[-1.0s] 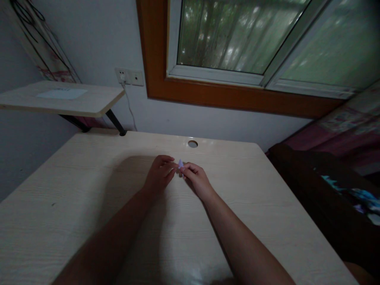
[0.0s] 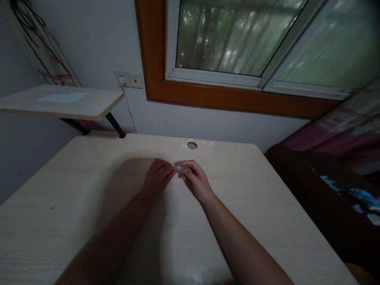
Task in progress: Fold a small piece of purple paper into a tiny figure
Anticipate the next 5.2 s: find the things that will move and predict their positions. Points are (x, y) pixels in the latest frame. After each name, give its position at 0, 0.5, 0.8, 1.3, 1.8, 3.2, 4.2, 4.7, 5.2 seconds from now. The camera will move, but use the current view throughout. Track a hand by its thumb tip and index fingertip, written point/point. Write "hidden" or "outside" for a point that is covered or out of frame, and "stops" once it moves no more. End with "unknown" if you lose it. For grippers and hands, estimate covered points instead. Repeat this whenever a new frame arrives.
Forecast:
right hand: (183, 170)/(181, 166) (178, 172)/(179, 172) stops

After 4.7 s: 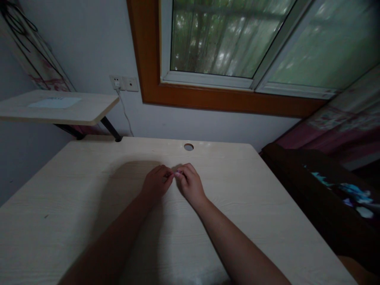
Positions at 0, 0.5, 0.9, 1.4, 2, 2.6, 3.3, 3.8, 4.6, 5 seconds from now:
left hand: (172, 175)/(172, 176) (172, 175)/(172, 176) (172, 175)/(171, 177) (172, 175)/(171, 176) (173, 175)/(170, 179) (172, 176)/(168, 183) (171, 173)/(171, 174) stops

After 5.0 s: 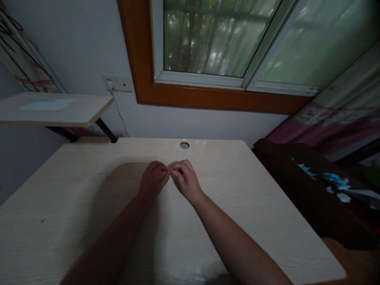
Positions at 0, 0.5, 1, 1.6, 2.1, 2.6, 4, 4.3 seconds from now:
left hand: (168, 171)/(169, 172) (169, 171)/(168, 174) (169, 172)/(168, 174) (169, 172)/(170, 174) (170, 173)/(171, 174) (170, 172)/(171, 174) (167, 170)/(168, 166) (169, 172)/(165, 162)

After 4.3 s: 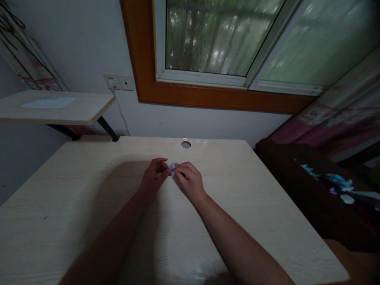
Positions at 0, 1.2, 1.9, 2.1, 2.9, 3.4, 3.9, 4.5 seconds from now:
left hand: (170, 171)/(166, 161) (169, 170)/(169, 168) (170, 170)/(169, 170) (170, 169)/(169, 170) (168, 167)/(167, 168) (171, 170)/(168, 168) (172, 170)/(170, 167) (171, 170)/(171, 170)

